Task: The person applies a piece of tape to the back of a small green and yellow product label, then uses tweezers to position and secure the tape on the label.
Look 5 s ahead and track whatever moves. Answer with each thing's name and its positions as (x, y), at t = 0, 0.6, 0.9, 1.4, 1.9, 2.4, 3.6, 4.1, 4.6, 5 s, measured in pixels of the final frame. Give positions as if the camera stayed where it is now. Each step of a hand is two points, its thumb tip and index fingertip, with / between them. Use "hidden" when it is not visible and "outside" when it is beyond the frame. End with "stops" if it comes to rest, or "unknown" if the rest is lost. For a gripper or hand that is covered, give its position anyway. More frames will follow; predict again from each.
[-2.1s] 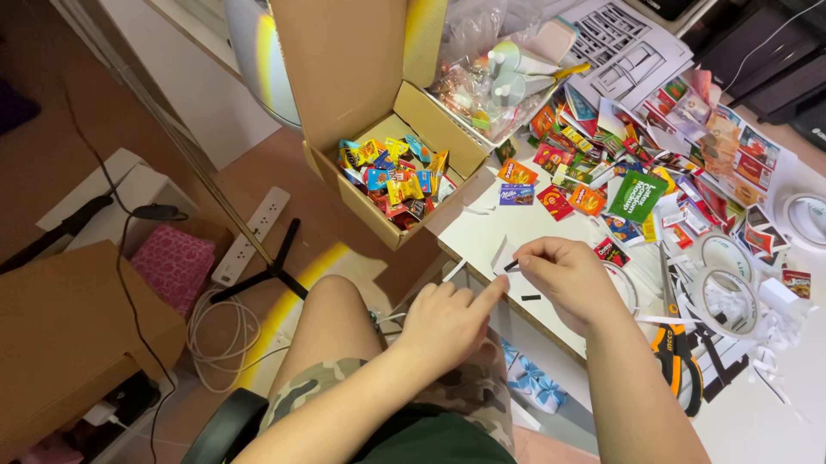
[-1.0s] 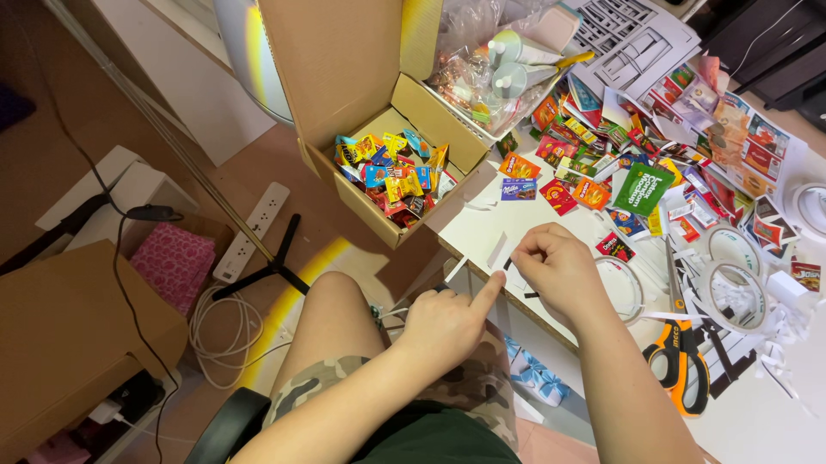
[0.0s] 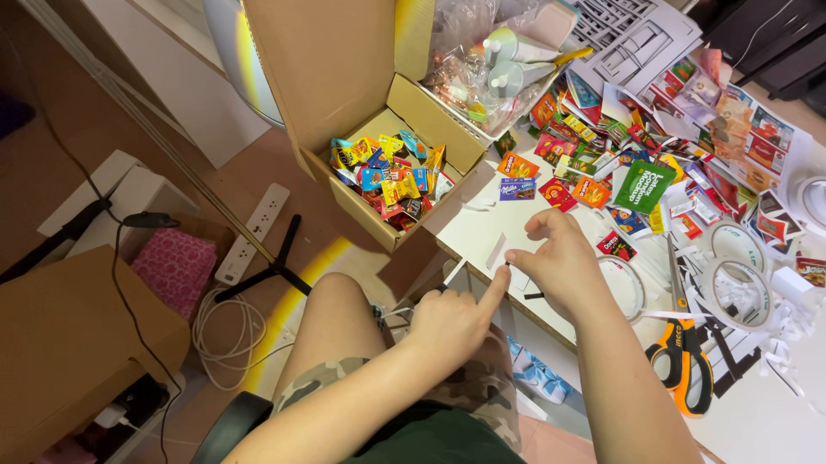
small green and yellow label with white back: (502, 254) (501, 255) (500, 253) (504, 258) (490, 269) (509, 306) (474, 308) (466, 302) (474, 317) (470, 315)
short black strip: (507, 263) (507, 262) (508, 258) (506, 258) (494, 263) (503, 306) (479, 312) (468, 303) (472, 313) (477, 320)
left hand: (477, 314)/(503, 272) (474, 319)/(505, 274) (475, 326)/(497, 269) (462, 333)/(480, 304) (474, 294)/(490, 296) (487, 307)/(487, 333) (471, 336)/(482, 346) (458, 328)/(472, 336) (465, 344)/(470, 345) (464, 343)/(465, 360)
right hand: (510, 258)/(528, 233) (514, 257)/(525, 228) (514, 259)/(517, 244) (511, 270)/(517, 231) (498, 286)/(487, 273) (497, 315)/(517, 275) (488, 335)/(484, 334) (486, 336)/(482, 325) (483, 338)/(479, 339) (486, 346)/(477, 352)

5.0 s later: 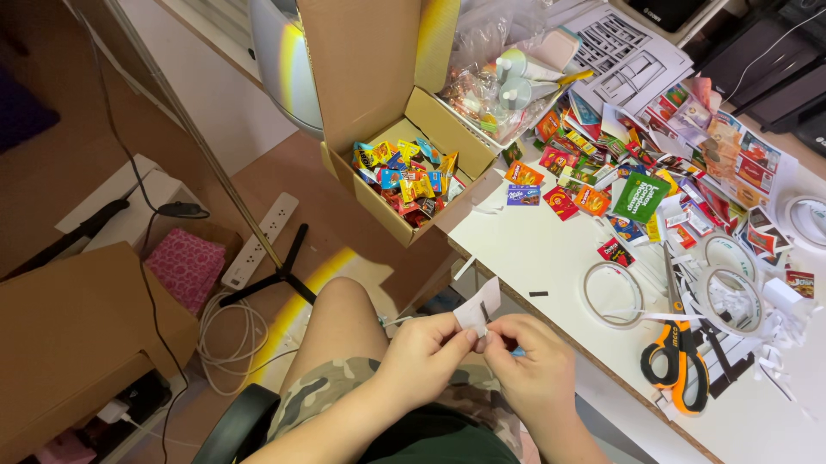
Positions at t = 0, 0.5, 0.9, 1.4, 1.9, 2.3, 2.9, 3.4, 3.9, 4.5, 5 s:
small green and yellow label with white back: (479, 307) (481, 306) (486, 310) (482, 309) (481, 305) (478, 315) (486, 348) (482, 334) stops
short black strip: (485, 312) (486, 310) (490, 314) (485, 310) (481, 307) (479, 318) (487, 352) (484, 342) (483, 344) (483, 339) (483, 335)
left hand: (473, 333)/(474, 350) (475, 332)/(481, 345) (473, 335)/(480, 343) (473, 332)/(480, 346) (467, 324)/(477, 336) (477, 336)/(475, 338) (468, 332)/(462, 362) (471, 332)/(465, 348) (470, 332)/(473, 353) (476, 349)/(475, 359) (466, 330)/(475, 340)
right hand: (494, 337)/(485, 342) (493, 328)/(488, 338) (492, 330)/(487, 338) (510, 334)/(505, 343) (638, 321)/(698, 275) (504, 332)/(501, 339) (510, 362)/(506, 366) (491, 355)/(492, 358) (486, 347)/(488, 353) (487, 344)/(492, 348) (495, 350)/(495, 353)

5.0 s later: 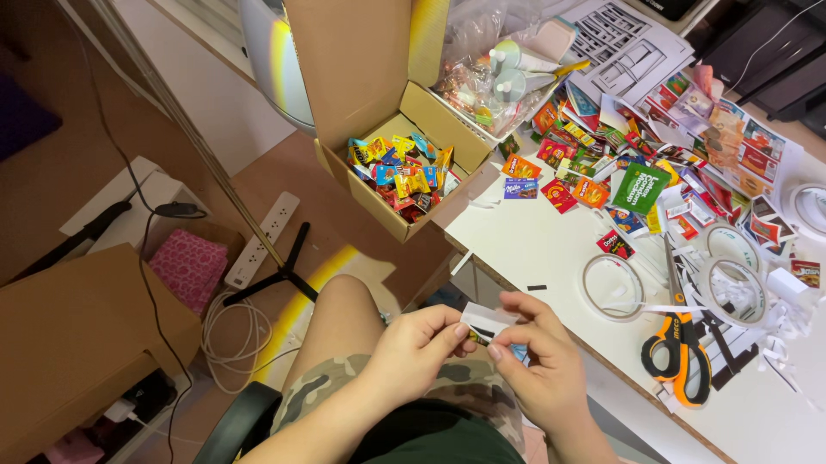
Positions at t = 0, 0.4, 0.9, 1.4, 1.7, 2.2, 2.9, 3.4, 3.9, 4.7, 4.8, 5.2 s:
small green and yellow label with white back: (485, 326) (484, 324) (480, 317) (480, 323) (477, 327) (450, 295) (447, 288) (460, 299) (471, 312) (470, 321) (470, 321) (457, 318)
short black strip: (483, 331) (480, 329) (477, 323) (467, 313) (461, 308) (452, 300) (448, 293) (461, 305) (474, 317) hidden hidden hidden
narrow white tape strip: (461, 263) (461, 263) (461, 263) (461, 263) (461, 263) (477, 268) (500, 274) (478, 326) (468, 328) (463, 331) (463, 331) (457, 324)
left hand: (466, 326)/(474, 336) (462, 323)/(463, 328) (463, 328)/(463, 341) (461, 345)/(465, 352) (460, 346)/(465, 351) (434, 310)/(434, 316) (431, 305)/(436, 310) (445, 316)/(449, 320) (456, 329)/(463, 338) (458, 339)/(462, 352) (458, 340)/(461, 354) (440, 330)/(436, 341)
right hand: (494, 346)/(495, 348) (501, 345)/(490, 346) (485, 347)/(484, 336) (477, 340)/(475, 338) (479, 340)/(477, 339) (478, 271)/(458, 258) (515, 279)/(517, 272) (480, 344)/(480, 331) (480, 333)/(491, 319) (474, 334)/(484, 326) (475, 334)/(484, 326) (480, 329)/(487, 310)

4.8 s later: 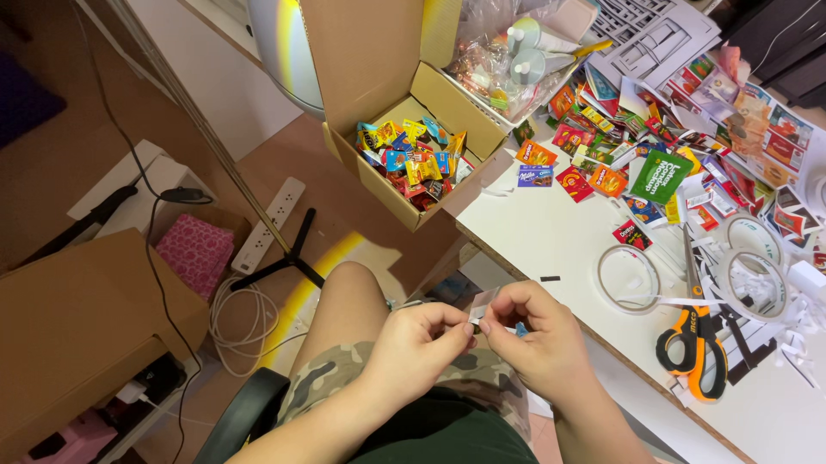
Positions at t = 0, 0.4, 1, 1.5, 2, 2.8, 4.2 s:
small green and yellow label with white back: (481, 311) (468, 307) (471, 308) (469, 300) stops
narrow white tape strip: (475, 321) (468, 314) (470, 314) (470, 312) (469, 309) (463, 312) (464, 305)
left hand: (469, 329)/(471, 344) (450, 319)/(446, 331) (451, 322)/(449, 336) (453, 317)/(455, 331) (455, 316)/(454, 331) (451, 315)/(451, 327) (454, 307)/(441, 277)
right hand: (486, 324)/(496, 316) (491, 319)/(499, 300) (490, 319)/(487, 319) (491, 314)/(488, 315) (491, 311)/(490, 310) (479, 319)/(502, 275) (477, 326)/(473, 320)

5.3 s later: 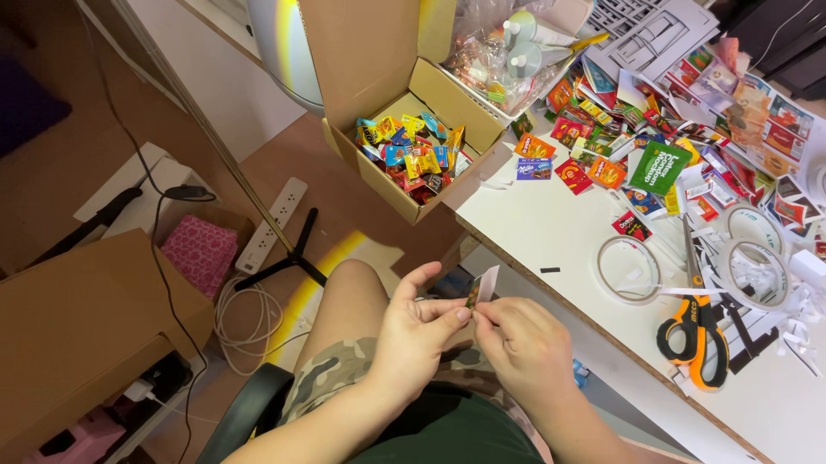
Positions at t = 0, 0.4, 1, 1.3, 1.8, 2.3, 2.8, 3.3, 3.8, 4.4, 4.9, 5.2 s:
small green and yellow label with white back: (481, 289) (479, 288) (487, 310) (486, 308) (474, 298) (477, 311) (474, 317) (469, 311) (474, 311) (472, 313) (478, 321) (480, 316)
narrow white tape strip: (475, 292) (479, 289) (483, 309) (479, 308) hidden hidden hidden hidden hidden hidden hidden hidden
left hand: (466, 311)/(441, 267) (464, 311)/(442, 272) (466, 319)/(457, 294) (469, 323)/(462, 297) (472, 320)/(460, 281) (461, 304)/(475, 312) (463, 307)/(482, 307) (466, 309)/(473, 319) (465, 315)/(474, 290) (461, 317)/(471, 295) (477, 319)/(475, 318) (460, 308)/(473, 299)
right hand: (479, 313)/(479, 313) (493, 317)/(481, 312) (526, 299)/(522, 310) (651, 265)/(666, 234) (486, 320)/(489, 301) (490, 332)/(497, 302) (491, 328)/(485, 310) (484, 329)/(476, 311) (496, 327)/(493, 317) (493, 332)/(485, 323) (494, 325)/(494, 313) (496, 318)/(495, 301)

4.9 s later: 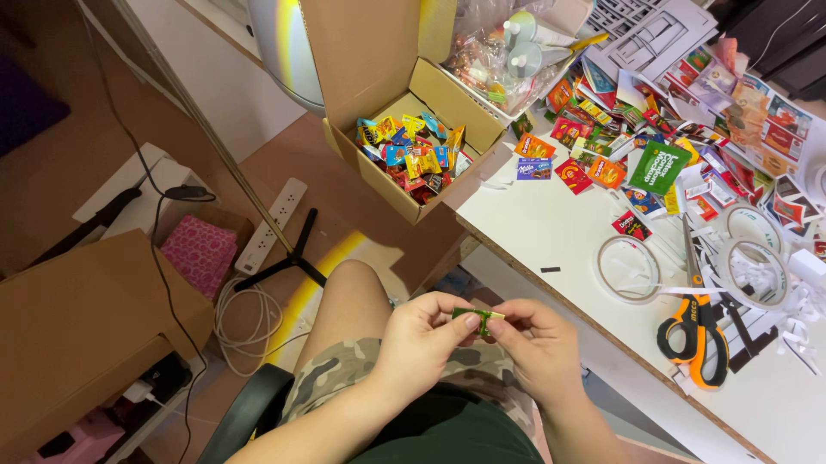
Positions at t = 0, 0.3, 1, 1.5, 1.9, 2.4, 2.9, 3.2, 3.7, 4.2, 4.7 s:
small green and yellow label with white back: (478, 320) (480, 315) (467, 304) (456, 309) (459, 314) (451, 309) (450, 307) (451, 307) (458, 312) (475, 330) (477, 324)
left hand: (477, 318)/(475, 317) (460, 307)/(473, 298) (447, 299)/(455, 296) (440, 298)/(456, 290) (445, 305)/(448, 297) (445, 303)/(445, 292) (443, 307)/(442, 286) (445, 306)/(445, 283) (455, 316)/(454, 292) (459, 340)/(463, 301) (450, 323)/(443, 330)
right hand: (494, 324)/(494, 312) (496, 316)/(495, 300) (491, 308)/(489, 303) (468, 330)/(471, 319) (468, 325)/(471, 329) (464, 329)/(462, 317) (465, 333)/(460, 318) (465, 334)/(459, 312) (463, 338)/(449, 309) (478, 348)/(463, 328) (492, 335)/(458, 323)

